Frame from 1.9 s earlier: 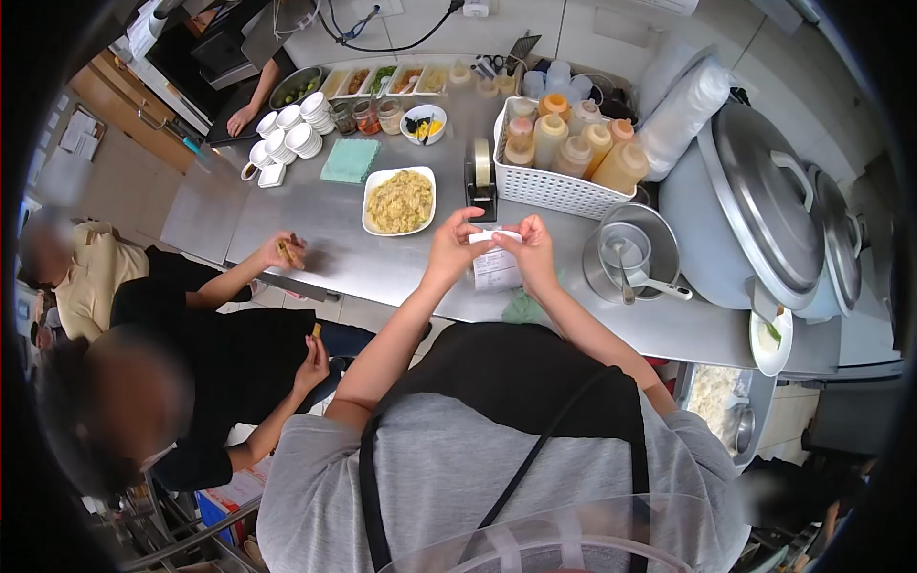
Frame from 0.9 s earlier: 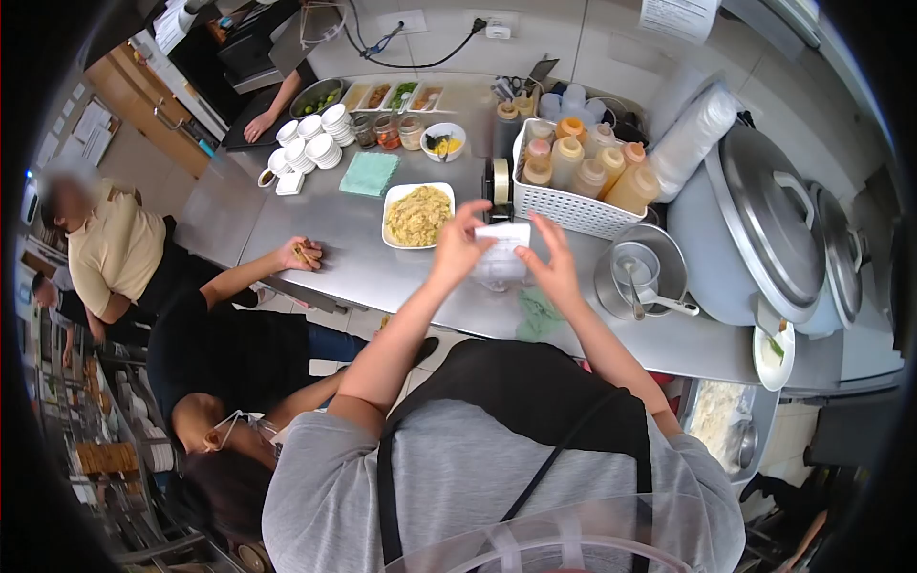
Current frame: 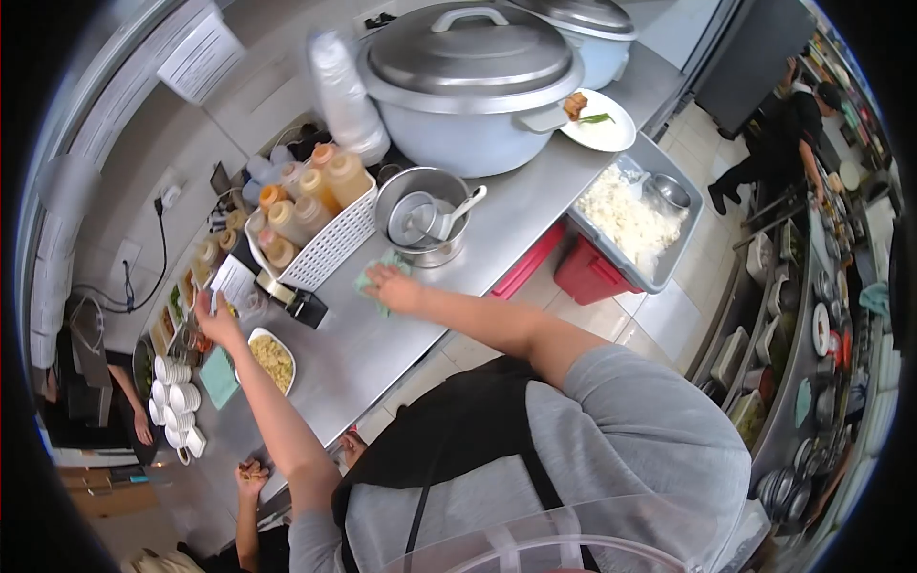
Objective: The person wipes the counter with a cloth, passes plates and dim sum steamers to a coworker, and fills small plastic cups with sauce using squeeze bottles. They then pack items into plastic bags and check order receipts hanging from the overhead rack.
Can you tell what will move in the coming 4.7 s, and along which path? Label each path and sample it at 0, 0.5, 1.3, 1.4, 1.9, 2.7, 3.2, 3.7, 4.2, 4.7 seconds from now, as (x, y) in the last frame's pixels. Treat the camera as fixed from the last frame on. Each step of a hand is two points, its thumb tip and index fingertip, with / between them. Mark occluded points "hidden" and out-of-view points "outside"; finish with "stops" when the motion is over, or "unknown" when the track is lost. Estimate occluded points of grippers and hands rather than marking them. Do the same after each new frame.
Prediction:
crumpled green wiping cloth: (381, 278) (554, 208) (616, 82) (610, 88) (668, 143) (588, 225) (545, 172) (424, 283) (394, 282) (410, 257)
white plate with rice, pork and green beans: (598, 120) (598, 120) (597, 118) (595, 118) (608, 126) (544, 233) (516, 322) (457, 412) (408, 396) (379, 329)
left hand: (217, 293)/(201, 292) (415, 219)/(414, 215) (580, 139)/(578, 144) (579, 141)/(576, 143) (589, 145)/(580, 144) (539, 296)/(518, 294) (517, 389)/(497, 381) (471, 466)/(453, 456) (418, 448)/(403, 435) (376, 384)/(371, 375)
right hand: (384, 297)/(365, 288) (550, 233)/(534, 224) (614, 95)/(602, 85) (609, 103)/(598, 98) (660, 147)/(649, 145) (583, 225)/(568, 220) (554, 187)/(539, 171) (437, 273)/(412, 259) (413, 276)/(403, 274) (234, 228)/(224, 220)

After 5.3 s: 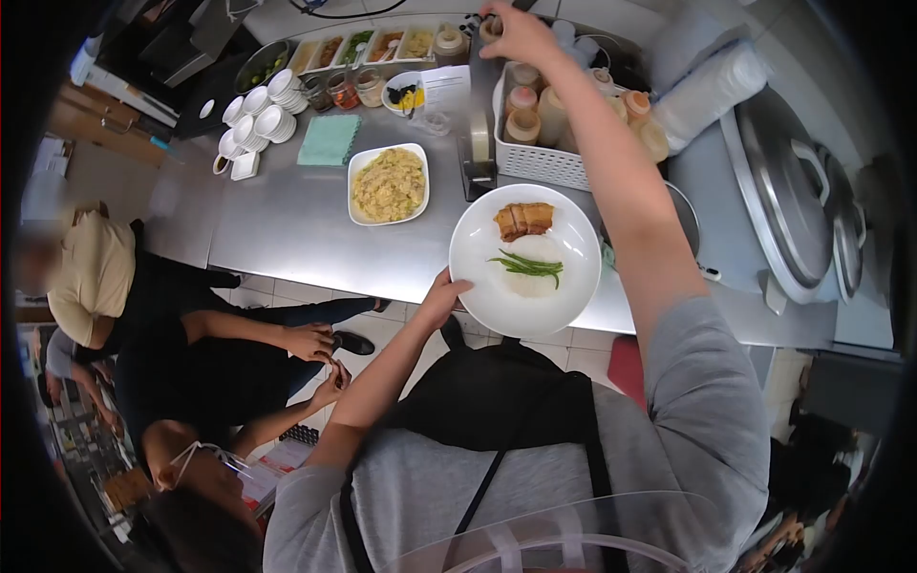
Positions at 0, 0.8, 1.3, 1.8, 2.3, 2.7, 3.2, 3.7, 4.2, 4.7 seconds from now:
crumpled green wiping cloth: (608, 255) (608, 255) (608, 255) (608, 255) (608, 255) (608, 255) (608, 255) (608, 255) (588, 236) (444, 299)
white plate with rice, pork and green beans: (524, 261) (526, 264) (525, 263) (525, 263) (524, 264) (523, 262) (520, 268) (316, 230) (286, 209) (291, 202)
dark sauce squeeze bottle: (490, 43) (608, 298) (603, 288) (548, 92) (467, 40) (470, 56) (482, 67) stops
left hand: (470, 283)/(472, 267) (438, 268)/(448, 263) (429, 267)/(439, 261) (455, 276)/(460, 269) (467, 283)/(470, 267) (469, 287)/(472, 263) (456, 294)/(465, 270) (294, 290)/(289, 270) (283, 257)/(284, 249) (320, 300)/(324, 293)
right hand: (486, 55)/(490, 21) (584, 309)/(587, 263) (581, 298)/(577, 254) (544, 102)/(575, 44) (451, 39)/(473, 2) (451, 64)/(477, 33) (466, 42)/(492, 25) (552, 194)/(540, 160) (575, 256)/(571, 233) (440, 322)/(429, 306)

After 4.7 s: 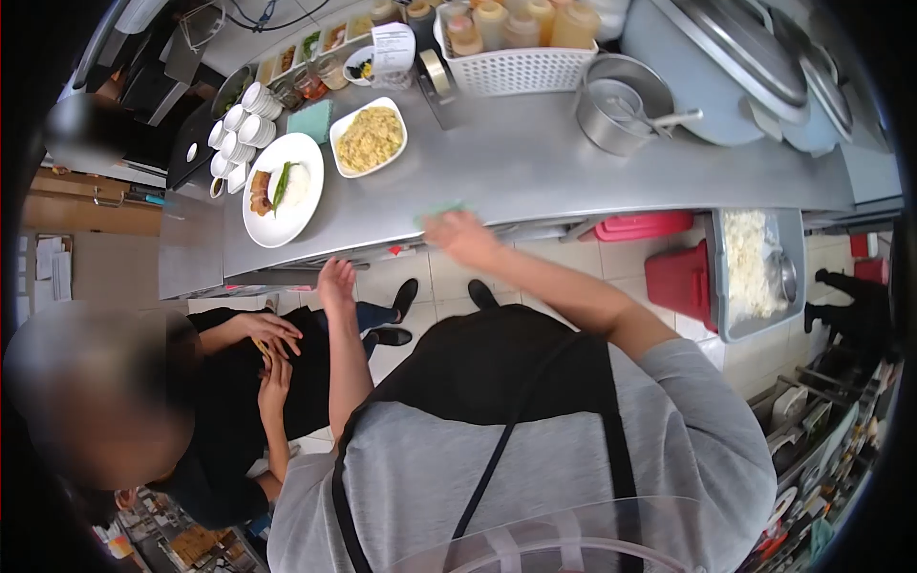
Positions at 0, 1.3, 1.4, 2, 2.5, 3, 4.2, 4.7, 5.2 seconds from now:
crumpled green wiping cloth: (444, 218) (660, 451) (663, 440) (675, 411) (673, 406) (619, 273) (542, 189) (512, 162) (395, 212)
wooden clothespin: hidden hidden hidden (482, 238) (501, 256) (357, 199) hidden hidden (235, 186)
left hand: (329, 262)/(333, 257) (465, 237)/(461, 221) (474, 235)/(466, 219) (486, 226)/(480, 220) (490, 263)/(491, 256) (362, 187)/(357, 171) (299, 127)/(301, 126) (312, 117)/(307, 115) (442, 92)/(436, 77)
right hand: (447, 242)/(431, 227) (670, 443)/(668, 441) (672, 431)/(670, 427) (684, 405)/(680, 399) (679, 399)/(675, 397) (634, 291)/(624, 278) (534, 196)/(527, 177) (509, 175)/(499, 154) (399, 231)/(375, 218)

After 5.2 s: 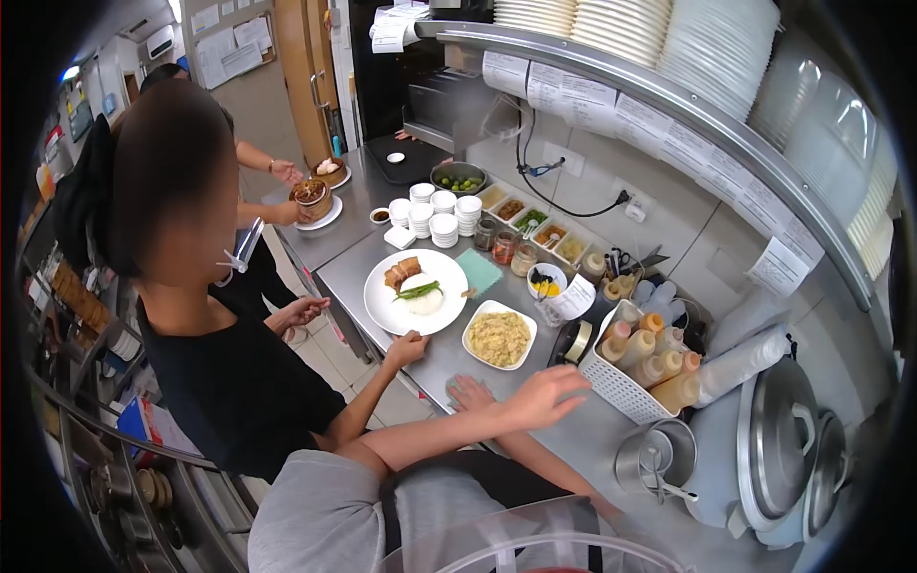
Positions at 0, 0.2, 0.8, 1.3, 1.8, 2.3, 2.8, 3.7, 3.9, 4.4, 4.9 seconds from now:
crumpled green wiping cloth: (461, 390) (494, 402) (594, 432) (581, 434) (584, 485) (557, 492) (584, 465) stops
wooden clothespin: hidden hidden hidden hidden hidden hidden hidden (517, 467) (519, 467) (503, 476) (446, 500)
left hand: (579, 400)/(585, 388) (579, 384)/(588, 345) (365, 543)/(271, 553) (537, 435)/(548, 396) (475, 481)/(486, 466) (427, 496)/(427, 491) (432, 472)/(431, 469) (518, 469)/(517, 463) (518, 469)/(516, 462) (507, 464)/(508, 466) (437, 502)/(439, 499)
right hand: (456, 410)/(453, 388) (512, 413)/(516, 393) (582, 437)/(592, 423) (565, 436)/(582, 424) (583, 493)/(587, 478) (560, 522)/(561, 512) (587, 503)/(592, 496) outside outside outside (534, 561)/(541, 551)

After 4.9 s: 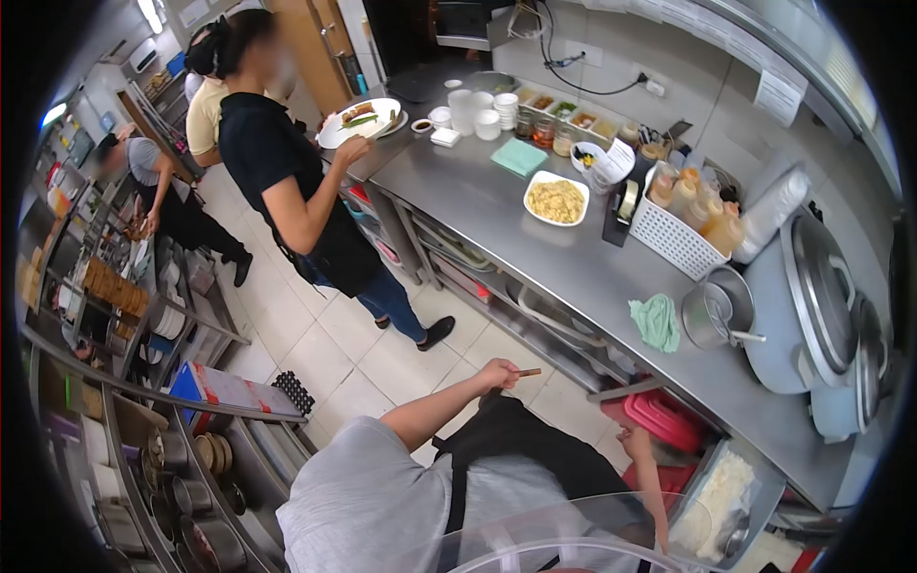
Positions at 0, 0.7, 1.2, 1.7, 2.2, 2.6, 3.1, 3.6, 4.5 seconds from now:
wooden clothespin: (527, 372) (531, 301) (547, 249) (560, 247) (589, 252) stops
left hand: (518, 375)/(519, 374) (517, 297)/(522, 298) (538, 248)/(537, 248) (541, 244)/(538, 243) (535, 253)/(533, 253) (544, 257)/(545, 257) stops
right hand: (617, 439)/(622, 427) (582, 274)/(581, 265) (559, 244)/(559, 236) (557, 253)/(556, 242) (583, 253)/(590, 249) stops

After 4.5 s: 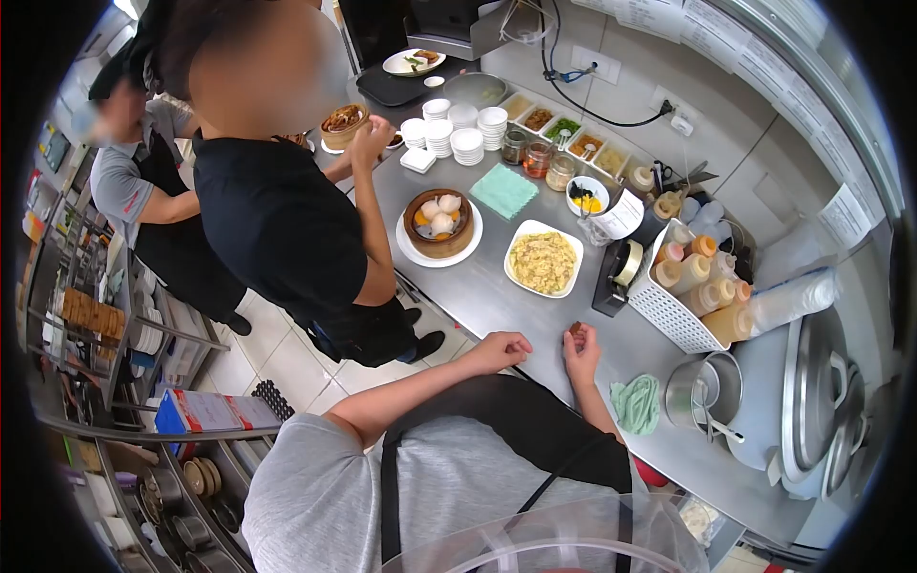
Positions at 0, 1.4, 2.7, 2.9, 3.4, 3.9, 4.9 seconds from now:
wooden clothespin: (577, 331) (576, 332) hidden hidden (542, 328) stops
left hand: (525, 357)/(528, 350) (525, 359)/(528, 352) (532, 382)/(538, 378) (529, 382)/(536, 378) (502, 325)/(505, 320) (497, 313)/(500, 315) (496, 314)/(500, 315)
right hand: (567, 334)/(576, 327) (568, 335)/(577, 329) (455, 396)/(446, 375) (459, 393)/(450, 374) (542, 338)/(549, 321) (541, 341)/(545, 327) (541, 342)/(544, 328)

